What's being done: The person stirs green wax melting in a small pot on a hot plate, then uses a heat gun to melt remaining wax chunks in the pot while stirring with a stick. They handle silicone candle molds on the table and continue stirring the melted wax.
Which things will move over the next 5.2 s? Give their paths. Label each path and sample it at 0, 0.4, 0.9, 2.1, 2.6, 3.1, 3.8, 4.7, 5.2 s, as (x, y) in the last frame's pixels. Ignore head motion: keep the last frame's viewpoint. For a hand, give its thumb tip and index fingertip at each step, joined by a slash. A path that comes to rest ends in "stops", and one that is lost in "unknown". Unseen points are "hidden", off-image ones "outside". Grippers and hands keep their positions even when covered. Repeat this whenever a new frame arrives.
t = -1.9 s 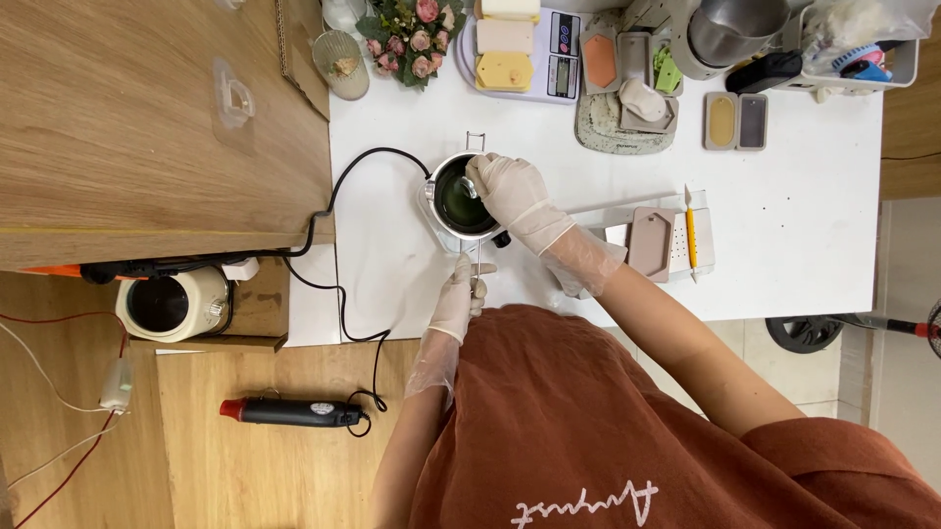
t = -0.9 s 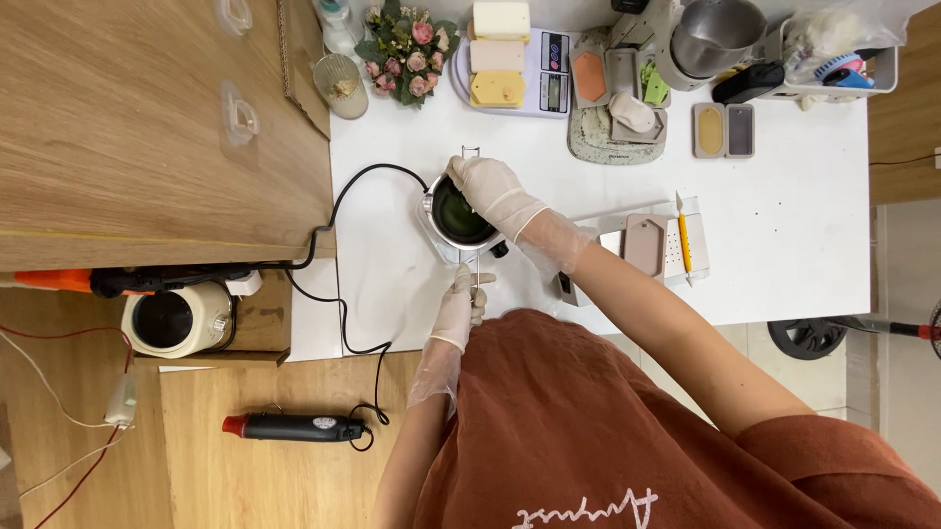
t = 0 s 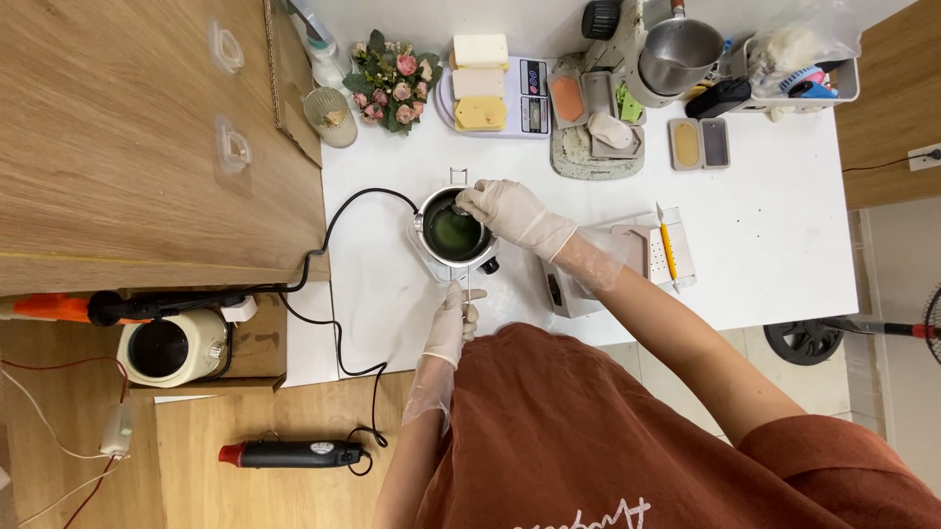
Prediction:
metal stirring spoon: (462, 207) (466, 217) (457, 222) (455, 229) (448, 228) (452, 223) (454, 216) (464, 206) (466, 209)
right hand: (464, 209)/(464, 205) (467, 219)/(468, 212) (458, 224)/(458, 218) (456, 228)/(457, 224) (447, 230)/(454, 227) (450, 220)/(456, 220) (448, 199)/(446, 203) (463, 197)/(461, 195) (472, 200)/(472, 202)

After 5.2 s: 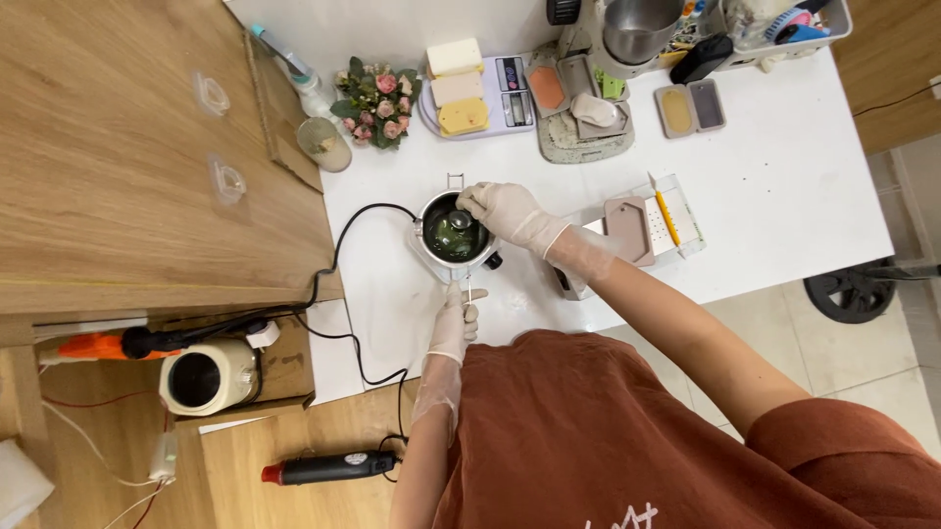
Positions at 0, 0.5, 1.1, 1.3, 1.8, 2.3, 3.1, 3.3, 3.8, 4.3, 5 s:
right hand: (464, 206)/(465, 209) (459, 215)/(465, 212) (461, 215)/(469, 213) (459, 208)/(471, 208) (457, 206)/(465, 204) (451, 216)/(458, 213) (453, 224)/(455, 218) (453, 220)/(459, 216) (452, 226)/(461, 225) (451, 224)/(461, 222) (448, 216)/(457, 214)

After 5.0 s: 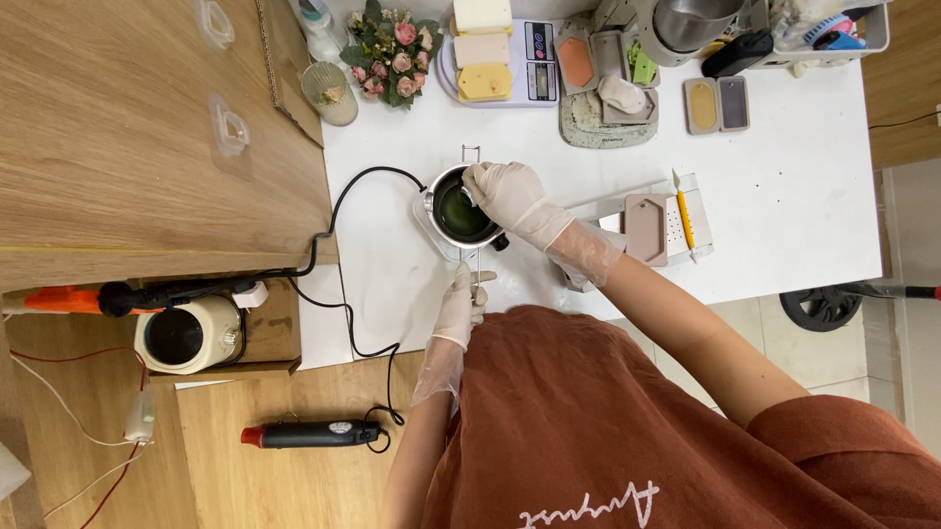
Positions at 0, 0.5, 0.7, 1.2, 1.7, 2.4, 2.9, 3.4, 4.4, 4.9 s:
right hand: (466, 182)/(475, 180) (464, 181)/(472, 178) (462, 179)/(468, 177) (461, 177)/(465, 174) (463, 165)/(469, 165) (468, 178)/(473, 177) (477, 190)/(489, 186) (481, 199)/(481, 194) (484, 200)/(487, 194) (475, 194)/(482, 190)

